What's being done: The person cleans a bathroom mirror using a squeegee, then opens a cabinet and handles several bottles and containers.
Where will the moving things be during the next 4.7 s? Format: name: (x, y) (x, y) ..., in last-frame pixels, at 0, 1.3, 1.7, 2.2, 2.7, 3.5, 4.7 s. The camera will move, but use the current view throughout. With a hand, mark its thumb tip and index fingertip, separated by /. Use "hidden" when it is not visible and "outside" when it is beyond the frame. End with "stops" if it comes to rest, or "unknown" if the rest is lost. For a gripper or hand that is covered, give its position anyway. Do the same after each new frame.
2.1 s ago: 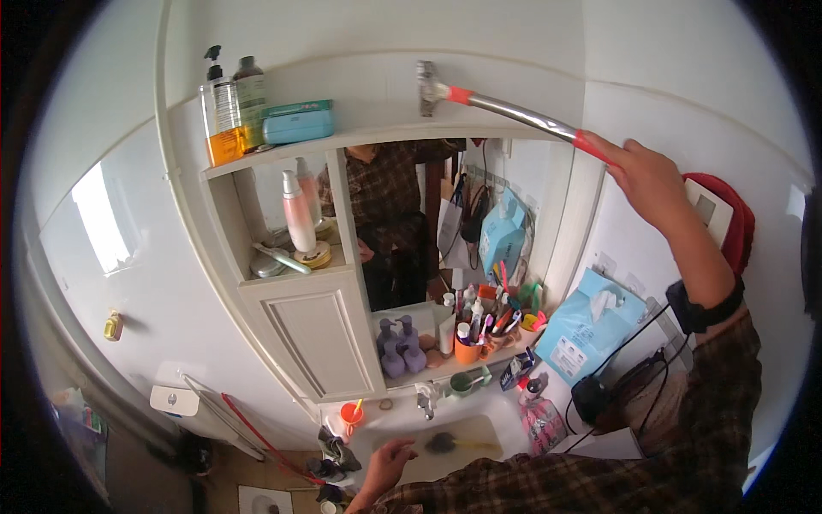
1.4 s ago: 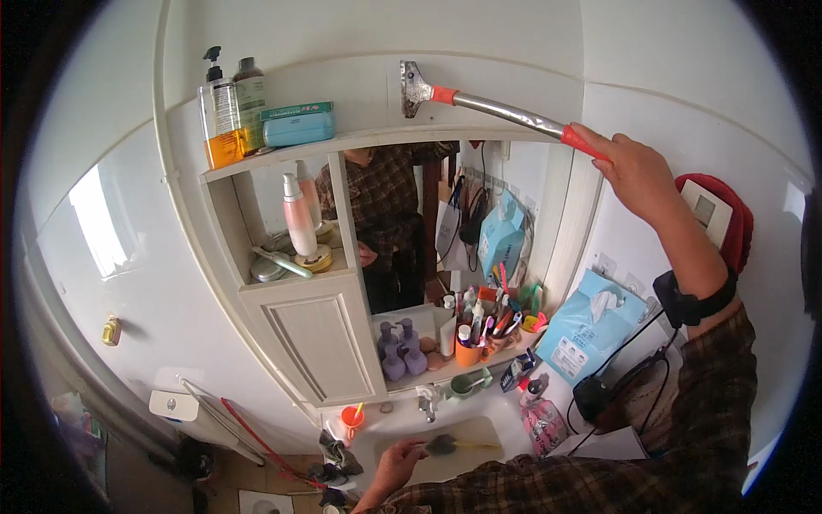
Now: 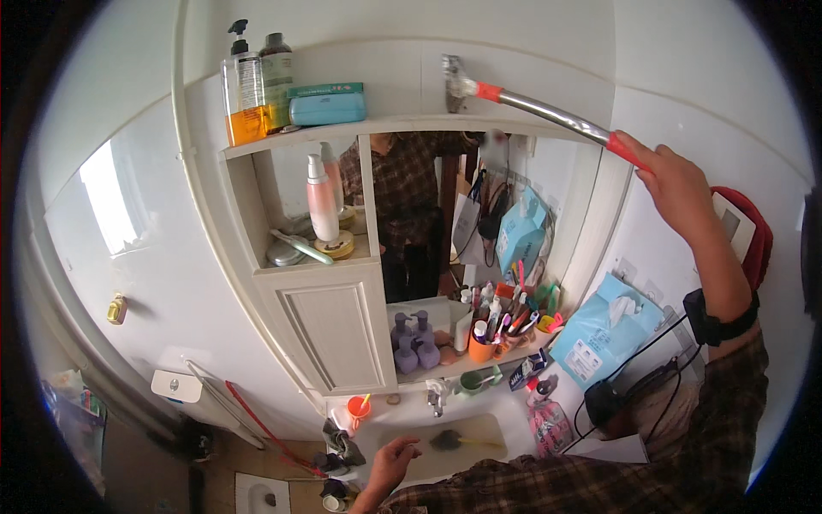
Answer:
metal scraper with red handle: (550, 113) (637, 168) (605, 187) (577, 220) (567, 257) (570, 269) (572, 273)
flat green and white box: (325, 89) (325, 89) (325, 89) (325, 89) (325, 89) (317, 47) (375, 317)
left hand: (405, 443)/(409, 435) (400, 438)/(403, 433) (375, 382)/(376, 370) (303, 125)/(292, 87) (351, 95)/(327, 66) (323, 25)/(309, 16) (328, 333)/(332, 332)
right hand: (633, 163)/(611, 125) (657, 237)/(662, 205) (606, 287)/(606, 256) (587, 329)/(581, 294) (584, 365)/(580, 331) (576, 362)/(574, 332) (583, 363)/(579, 335)

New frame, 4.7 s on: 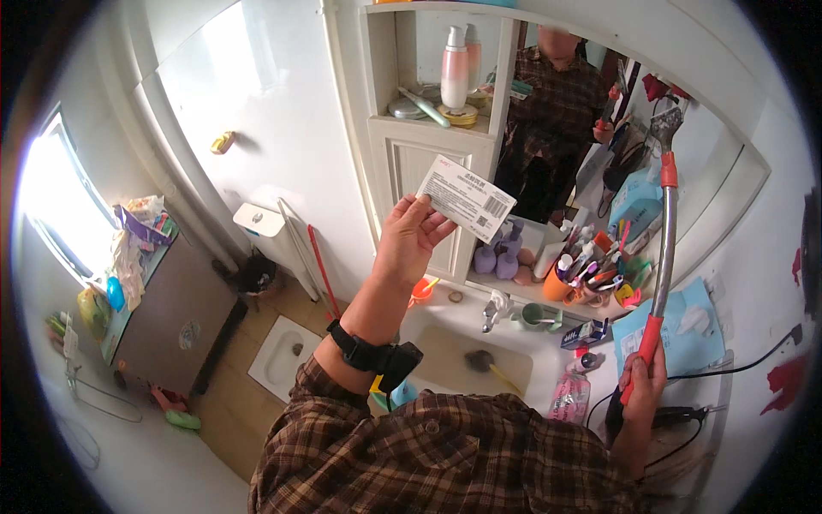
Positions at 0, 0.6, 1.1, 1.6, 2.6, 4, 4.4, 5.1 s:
metal scraper with red handle: (667, 253) (661, 243) (651, 239) (649, 243) (643, 270) (646, 291) stops
flat green and white box: (467, 198) (437, 216) (433, 228) (430, 233) (404, 185) (366, 162) (389, 99) (371, 149)
left hand: (415, 190)/(420, 191) (412, 262)/(413, 259) (407, 275)/(409, 267) (405, 274)/(406, 267) (379, 215)/(381, 204) (338, 136)/(341, 129) (371, 96)/(368, 83) (340, 118)/(353, 115)
right hand: (632, 352)/(644, 322) (629, 343)/(638, 317) (625, 338)/(632, 313) (622, 341)/(631, 316) (613, 362)/(625, 332) (609, 373)/(624, 346) stops

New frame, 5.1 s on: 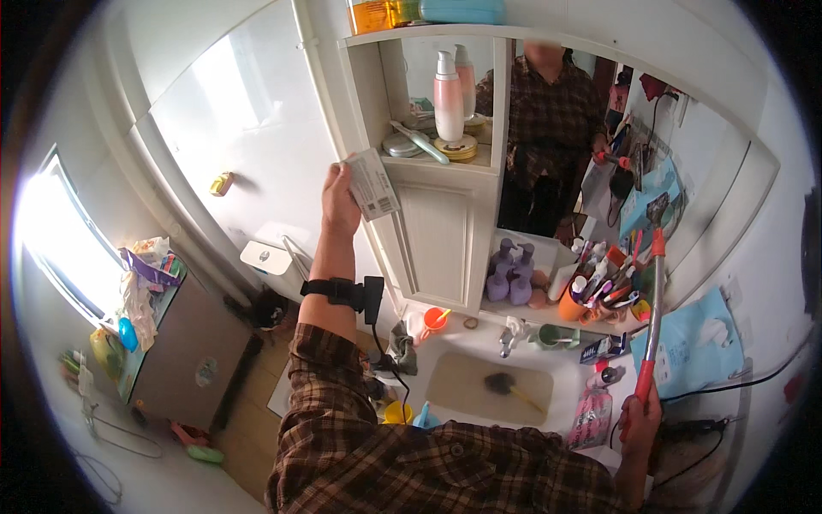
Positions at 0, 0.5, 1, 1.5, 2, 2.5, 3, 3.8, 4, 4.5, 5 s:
metal scraper with red handle: (658, 311) (657, 305) (662, 317) (656, 324) (648, 322) (647, 312) (650, 309) (664, 312) (666, 314) (673, 327) (678, 336)
flat green and white box: (372, 184) (387, 197) (499, 218) (477, 252) (453, 287) (427, 323) (367, 315) (414, 282) (430, 250) (462, 216) (473, 215)
white panelled cabinet door: (437, 240) (437, 240) (437, 240) (428, 229) (418, 240) (378, 252) (351, 259) (345, 254) stops
left hand: (335, 158)/(349, 154) (355, 171)/(364, 171) (507, 243)/(505, 229) (487, 246)/(488, 239) (457, 289)/(461, 283) (404, 326)/(402, 322) (357, 320)/(348, 313) (394, 283)/(386, 276) (412, 253)/(403, 248) (458, 226)/(448, 219) (471, 229)/(466, 213)
right hand: (627, 393)/(640, 366) (629, 391)/(638, 364) (629, 398)/(641, 375) (623, 396)/(635, 376) (618, 395)/(630, 374) (616, 391)/(631, 365) (617, 389)/(631, 363) (626, 394)/(643, 371) (629, 394)/(643, 372) (631, 405)/(650, 383) (632, 414)/(651, 393)

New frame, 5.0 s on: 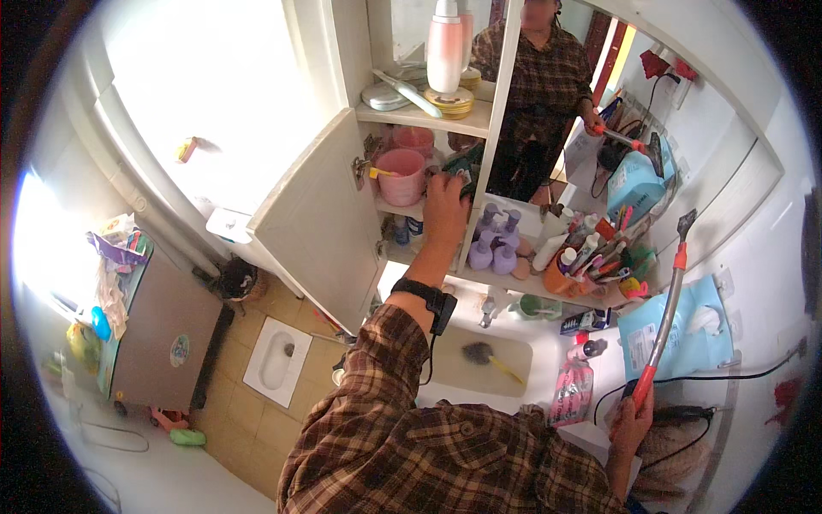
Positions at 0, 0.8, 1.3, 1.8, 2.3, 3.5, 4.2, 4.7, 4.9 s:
metal scraper with red handle: (668, 319) (653, 310) (647, 301) (646, 314) (648, 316) (632, 297) stops
flat green and white box: (460, 177) (456, 196) (446, 198) stops
light blue soap box: outside outside outside outside outside (438, 218) (440, 290) (433, 329) (427, 335)
left hand: (456, 193)/(452, 175) (445, 215)/(442, 190) (432, 130)/(408, 92) outside outside (354, 232)/(427, 190) (447, 323)/(437, 284) (419, 337)/(412, 315) (413, 331)/(409, 322)
right hand: (621, 394)/(639, 374) (613, 387)/(631, 362) (607, 374)/(627, 345) (605, 386)/(623, 359) (606, 384)/(626, 357) (600, 380)/(616, 353) (599, 384)/(613, 356) stops

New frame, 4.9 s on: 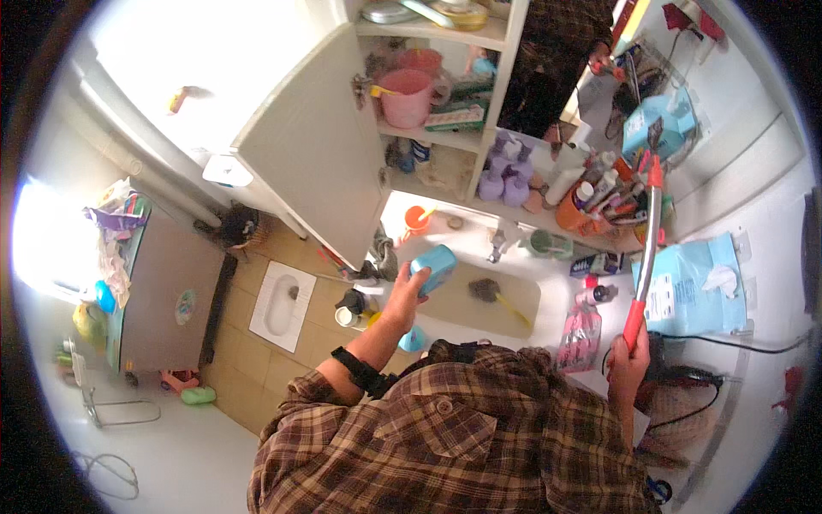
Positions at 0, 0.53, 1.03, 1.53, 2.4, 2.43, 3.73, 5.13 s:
metal scraper with red handle: (650, 245) (647, 254) (644, 250) (648, 272) (664, 314) (663, 310) (641, 245) (646, 238)
light blue soap box: (433, 269) (421, 301) (455, 324) (459, 260) (477, 233) stops
left hand: (418, 265)/(413, 256) (404, 299)/(403, 292) (437, 310)/(442, 315) (454, 255)/(444, 255) (470, 246)/(464, 227) (469, 246)/(464, 227) unknown
right hand: (612, 333)/(627, 308) (609, 339)/(624, 314) (609, 336)/(624, 313) (608, 354)/(628, 332) (608, 390)/(623, 384) (607, 387)/(623, 380) (598, 331)/(614, 304) (602, 321)/(617, 294)

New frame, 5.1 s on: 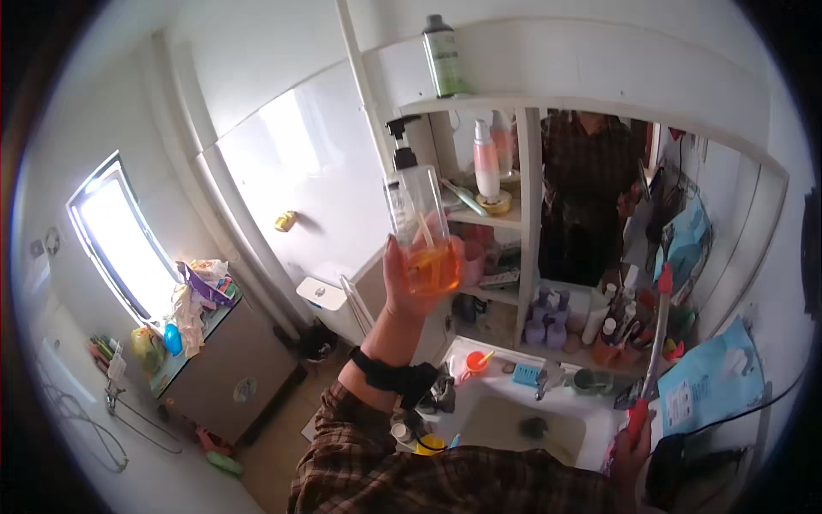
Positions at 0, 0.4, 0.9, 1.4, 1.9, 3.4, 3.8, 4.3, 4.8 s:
metal scraper with red handle: (658, 347) (657, 346) (656, 356) (670, 373) (667, 380) (659, 399) (645, 385) (655, 377) (659, 389)
clear pump bottle of orange liquid: (421, 229) (457, 359) (457, 377) (465, 357) (463, 347) (492, 322) stops
left hand: (376, 232)/(434, 207) (455, 369)/(462, 348) (462, 384)/(453, 365) (472, 360)/(454, 344) (470, 350)/(451, 341) (488, 328)/(478, 313) (469, 276)/(456, 258) (449, 85)/(449, 80) (457, 92)/(456, 84)
right hand: (618, 428)/(635, 404) (620, 421)/(632, 399) (614, 438)/(631, 414) (623, 452)/(648, 431) (619, 465)/(644, 440) (611, 480)/(632, 455) (609, 463)/(625, 444) (613, 450)/(635, 431) (612, 458)/(633, 442)

